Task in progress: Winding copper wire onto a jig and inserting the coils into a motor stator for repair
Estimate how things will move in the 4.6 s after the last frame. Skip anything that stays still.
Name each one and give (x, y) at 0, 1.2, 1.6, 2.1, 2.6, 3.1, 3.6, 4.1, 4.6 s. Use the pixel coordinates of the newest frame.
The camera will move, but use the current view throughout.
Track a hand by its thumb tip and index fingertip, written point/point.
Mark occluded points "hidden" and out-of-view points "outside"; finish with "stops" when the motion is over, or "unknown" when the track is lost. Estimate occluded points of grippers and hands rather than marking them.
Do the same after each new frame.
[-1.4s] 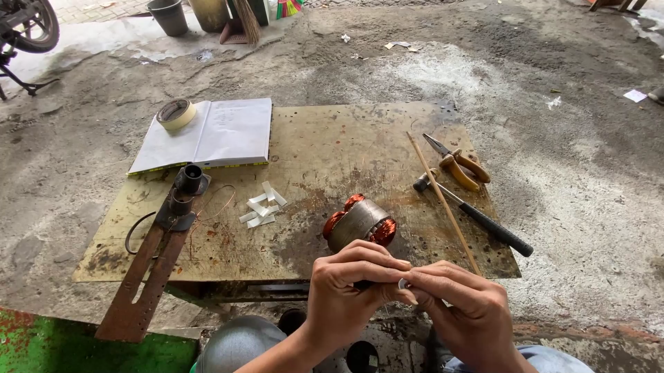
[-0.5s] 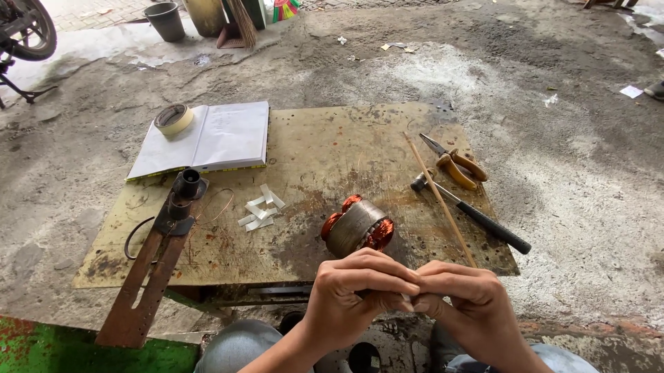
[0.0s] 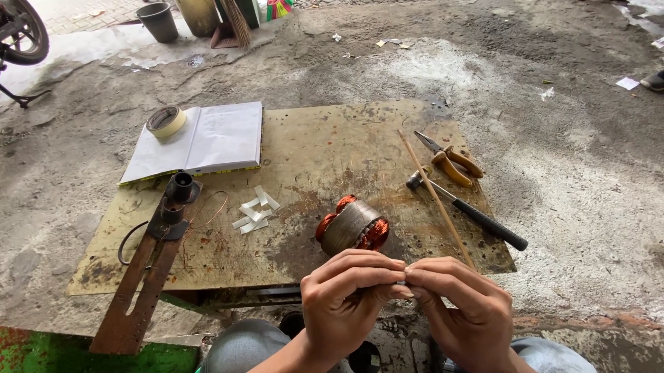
folded white insulation strip: (403, 283) hidden (398, 287) (402, 288) (403, 297) (402, 296) (406, 290) (402, 295) (410, 299)
left hand: (409, 285)/(403, 278) (406, 291)/(398, 291) (408, 300)/(403, 284) (402, 295)/(405, 283) (406, 308)/(394, 297) (412, 310)/(396, 293) (412, 303)/(403, 284) (409, 309)/(398, 290) (416, 306)/(404, 296)
right hand: (409, 284)/(405, 278) (408, 289)/(406, 286) (404, 291)/(405, 279) (402, 290)/(406, 279) (404, 301)/(406, 288) (400, 301)/(407, 295) (408, 296)/(416, 283) (404, 302)/(411, 288) (414, 303)/(415, 297)

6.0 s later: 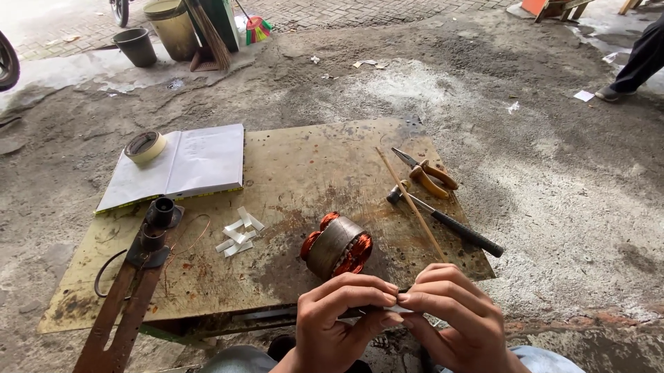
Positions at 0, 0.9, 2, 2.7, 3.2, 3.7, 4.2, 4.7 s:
folded white insulation strip: (403, 298) (394, 284) (365, 257) (361, 257) (360, 257) (361, 257) (359, 253) hidden
left hand: (399, 318)/(392, 301) (280, 222)/(278, 201) (319, 235)/(323, 233) (321, 240)/(329, 228) (322, 240)/(328, 232) (325, 239)/(329, 232) (325, 238)/(328, 233) (330, 239)/(332, 235)
right hand: (402, 316)/(401, 302) (393, 294)/(394, 281) (371, 264)/(372, 262) (365, 268)/(367, 265) (364, 269)/(366, 267) (374, 262)/(369, 260) (362, 255)/(377, 198) (374, 245)/(355, 187)

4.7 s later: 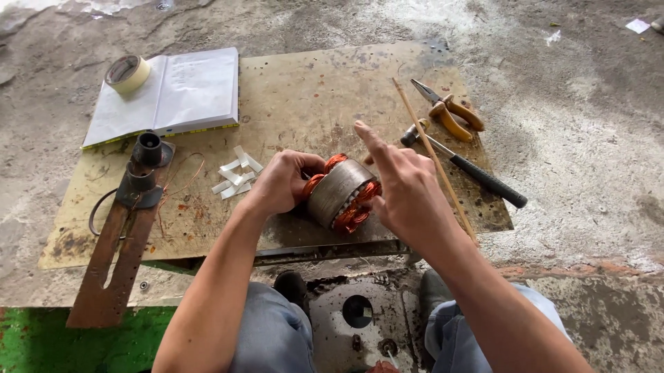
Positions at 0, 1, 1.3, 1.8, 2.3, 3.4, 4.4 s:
thin wooden stick: (435, 161) (435, 161) (435, 161) (435, 161) (435, 161) (416, 155) (410, 158)
left hand: (333, 186)/(336, 182) (322, 186)/(339, 184) (327, 181)/(335, 163) (304, 179)/(324, 177) (300, 183)/(324, 183) (222, 175)/(220, 158) (231, 153)/(230, 142)
right hand: (381, 195)/(363, 128) (380, 201)/(359, 151) (378, 220)/(396, 157) (423, 244)/(419, 239) unknown

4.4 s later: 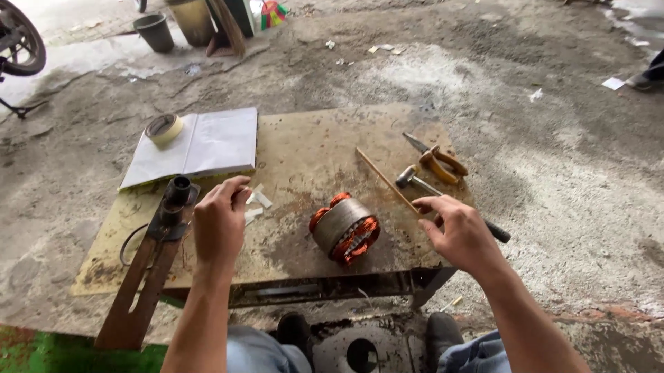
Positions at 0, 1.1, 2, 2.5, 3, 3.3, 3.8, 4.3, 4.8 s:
thin wooden stick: (399, 195) (381, 199) stops
small black-handled hammer: (437, 193) (437, 193) (442, 187) (405, 288) (394, 273) (399, 279) (400, 277) (441, 237) (429, 206)
left hand: (248, 190)/(247, 181) (335, 205)/(339, 214) (327, 199)/(342, 194) (319, 222)/(305, 242) (327, 220)/(312, 238) (327, 219)/(313, 236) (326, 219)/(315, 234) (326, 218)/(324, 225) (330, 222)/(347, 182)
right hand: (420, 228)/(414, 209) (370, 245)/(360, 251) (444, 199)/(450, 188) (414, 307)/(408, 280) (407, 294)/(393, 271) (404, 291)/(390, 265) (414, 297)/(399, 273) (448, 252)/(443, 225) (410, 263)/(405, 273)

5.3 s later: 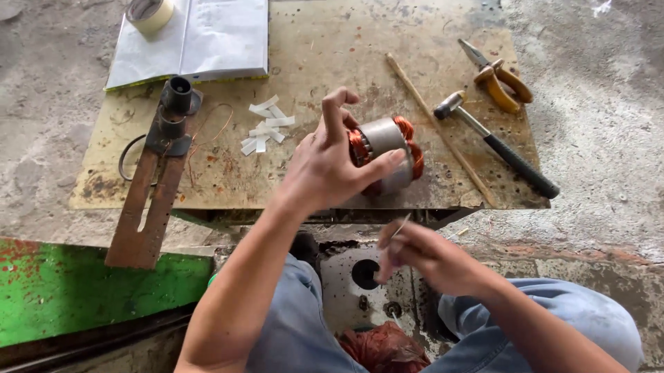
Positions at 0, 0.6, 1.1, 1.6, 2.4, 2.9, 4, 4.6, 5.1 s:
motor stator with copper coils: (384, 155) (379, 154) (370, 155) (365, 154) (368, 154) (367, 156) (381, 152) (398, 151) (377, 149)
small black-handled hammer: (493, 141) (493, 141) (487, 136) (416, 233) (407, 215) (496, 157) (502, 142) stops
left hand: (397, 160)/(354, 105) (374, 127)/(348, 70) (359, 138)/(353, 87) (355, 137)/(362, 105) (356, 136)/(364, 121) (355, 137)/(365, 122) (361, 138)/(372, 121) (419, 228)/(358, 167) (395, 145)/(366, 114)
right hand: (392, 247)/(378, 251) (414, 188)/(412, 150) (487, 146)/(497, 132) (410, 249)/(412, 216) (419, 241)/(411, 212) (494, 174)/(497, 144) (379, 193)/(370, 194) (428, 171)/(416, 133) (430, 211)/(405, 193)

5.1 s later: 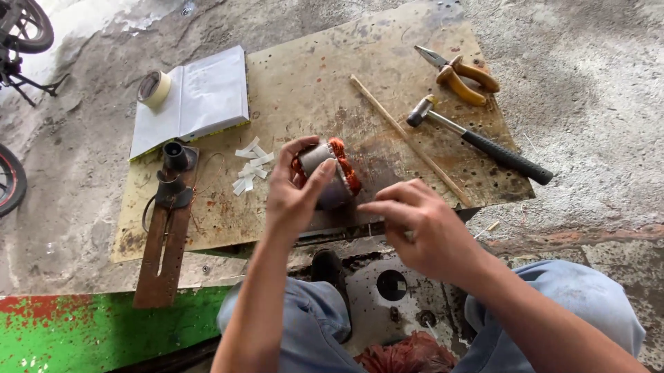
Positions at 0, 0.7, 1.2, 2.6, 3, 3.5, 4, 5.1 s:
slotted metal coil winding jig: (167, 222) (167, 222) (167, 222) (223, 272) (358, 308) (365, 275) (371, 290) (291, 329)
left hand: (334, 170)/(315, 143) (288, 158)/(306, 148) (229, 167)/(233, 151) (269, 309)/(220, 264) (367, 348)/(337, 277) (372, 299)/(323, 253) (382, 318)/(327, 261) (265, 324)/(269, 290)
right hand: (390, 223)/(362, 209) (394, 197)/(387, 187) (382, 245)/(368, 228) (331, 300)/(318, 263) (352, 293)/(348, 290) (371, 257)/(366, 250) (337, 293)/(331, 274) (307, 325)/(281, 302)

